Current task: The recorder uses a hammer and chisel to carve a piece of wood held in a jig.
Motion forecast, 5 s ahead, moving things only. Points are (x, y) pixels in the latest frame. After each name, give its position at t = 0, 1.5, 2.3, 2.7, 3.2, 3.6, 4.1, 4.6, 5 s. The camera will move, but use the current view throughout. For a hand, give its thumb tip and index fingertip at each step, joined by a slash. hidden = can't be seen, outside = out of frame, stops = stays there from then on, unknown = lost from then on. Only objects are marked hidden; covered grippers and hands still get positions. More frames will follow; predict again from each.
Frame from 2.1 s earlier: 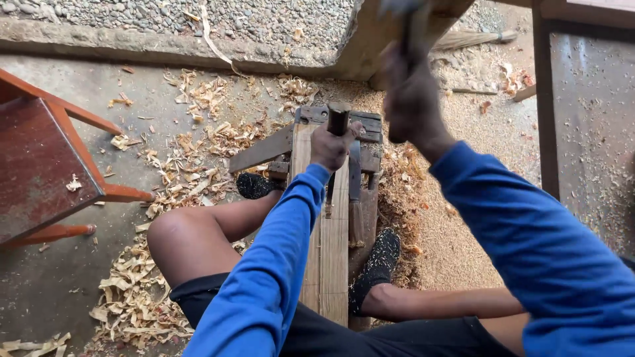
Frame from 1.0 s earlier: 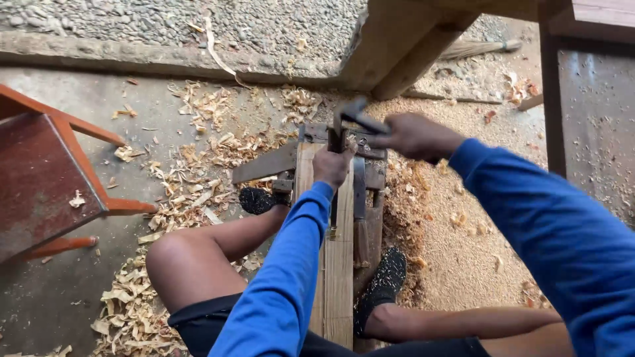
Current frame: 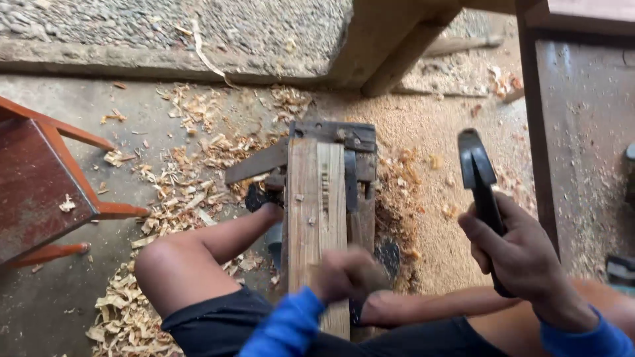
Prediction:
claw hammer with dark handle: (483, 196) (444, 212) (455, 180) (419, 134) (398, 131) (402, 123) (394, 125) (361, 117) (357, 92)
chisel with wooden handle: (347, 276) (322, 141) (338, 151) (328, 154) (328, 157) (331, 156) (331, 157) (327, 146) (323, 134)
left hand: (373, 284)/(374, 269) (351, 128)/(345, 136) (362, 145)/(354, 146) (355, 144)/(346, 153) (354, 149)/(345, 155) (355, 149)/(348, 155) (354, 153)/(349, 151) (347, 133)/(343, 134) (348, 116)/(341, 123)
right hand: (464, 218)/(467, 223) (429, 242)/(446, 243) (439, 216)/(445, 211) (405, 176)/(417, 162) (384, 178)/(403, 162) (386, 173)/(402, 155) (381, 175)/(398, 155) (362, 146)/(386, 135) (352, 112)/(376, 109)

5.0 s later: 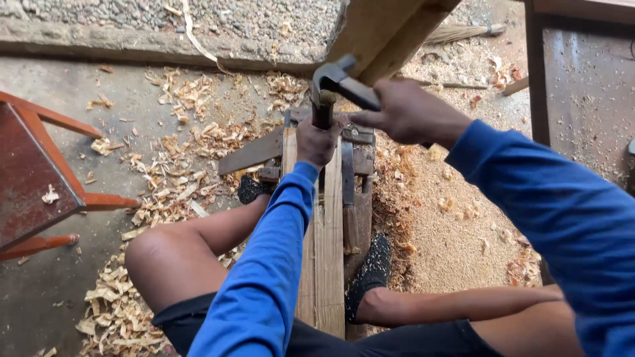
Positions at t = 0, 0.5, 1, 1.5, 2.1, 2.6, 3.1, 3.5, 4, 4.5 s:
claw hammer with dark handle: (357, 92) (351, 65) (367, 29) (376, 17) (372, 19) (338, 107) (353, 120) (509, 213) (507, 237) (510, 245)
chisel with wooden handle: (320, 134) (318, 127) (320, 132) (321, 131) (321, 131) (317, 136) (329, 146) (297, 197) (324, 247) (305, 202)
left hand: (346, 115)/(339, 123) (337, 113)/(332, 121) (337, 117)/(330, 128) (339, 119)/(328, 129) (339, 121)/(327, 131) (337, 126)/(328, 133) (348, 138)/(338, 143) (329, 203)/(314, 203) (349, 247)/(350, 248) (321, 204)/(323, 194)
right hand: (351, 113)/(377, 110) (359, 98)/(375, 82) (378, 71)/(390, 52) (366, 53)/(381, 39) (367, 54)/(375, 54) (362, 93)/(368, 93) (369, 145)/(375, 140) (471, 248)/(494, 247) (478, 267)/(495, 262) (482, 269)/(491, 264)

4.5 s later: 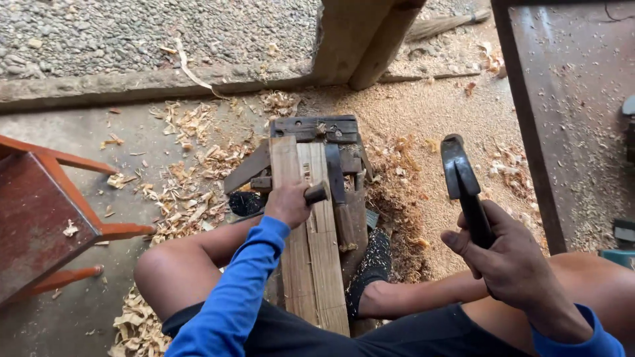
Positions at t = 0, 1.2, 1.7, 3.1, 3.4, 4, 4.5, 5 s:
claw hammer with dark handle: (471, 206) (442, 213) (427, 220) outside (344, 308) (351, 354) (362, 289) (355, 306)
chisel with wooden handle: (293, 201) (320, 257) (318, 255) (315, 248) (313, 248) (319, 241) (296, 161) (314, 244)
left hand: (308, 201)/(310, 191) (342, 276)/(340, 267) (344, 272)/(333, 265) (340, 273)/(333, 263) (339, 272)/(333, 262) (343, 263)/(337, 256) (332, 160)/(315, 154) (336, 272)/(335, 265)
right hand: (446, 233)/(459, 228) (423, 246)/(447, 246) (413, 254)/(438, 255) outside/(369, 336) (362, 314)/(363, 299) (356, 315)/(360, 299) (356, 305)/(371, 299) (350, 322)/(367, 312)

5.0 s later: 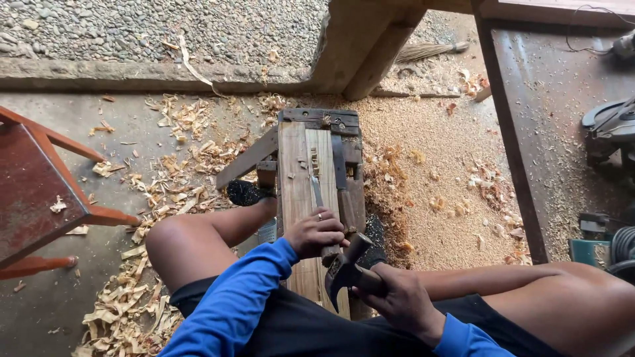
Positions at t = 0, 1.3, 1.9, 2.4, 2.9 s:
claw hammer with dark handle: (362, 278) (347, 260) (359, 328) (349, 245) (405, 261)
chisel with wooden handle: (323, 221) (326, 214) (329, 214) (329, 201) (315, 126)
left hand: (343, 248)/(342, 240) (345, 242)/(346, 234) (348, 233)/(346, 227) (346, 224)/(351, 215) (342, 132)/(332, 121)
right hand: (357, 293)/(373, 284) (365, 273)/(368, 268) (364, 288)/(373, 276) (365, 258)/(370, 249) (389, 265)/(399, 266)

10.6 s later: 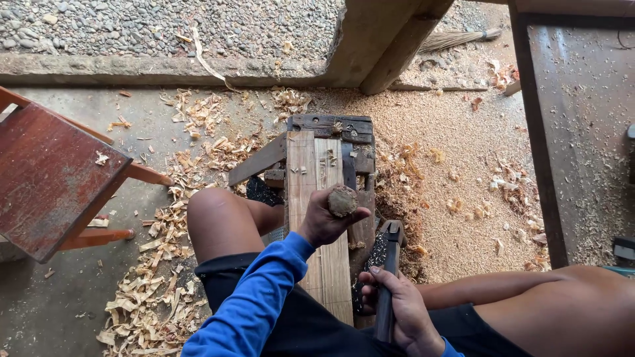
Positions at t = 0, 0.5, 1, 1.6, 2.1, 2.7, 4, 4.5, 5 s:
claw hammer with dark handle: (389, 268) (391, 270) (454, 238) (423, 231) (396, 254) (422, 260) (418, 245) (396, 238) (381, 233)
chisel with wooden handle: (337, 208) (337, 210) (346, 216) (342, 217) (337, 194) (322, 197) (324, 207) hidden hidden
left hand: (367, 214)/(354, 203) (365, 214)/(352, 206) (372, 221)/(360, 210) (358, 228)/(357, 211) (351, 195)/(349, 182) (351, 193)/(342, 196) (348, 204)/(339, 205) (373, 228)/(367, 221) (360, 214)/(361, 207)
right hand: (377, 268)/(367, 274) (380, 269)/(373, 271) (441, 254)/(439, 236) (432, 280)/(432, 260) (392, 273)/(395, 266) (416, 268)/(407, 277) (410, 259)/(402, 257) unknown

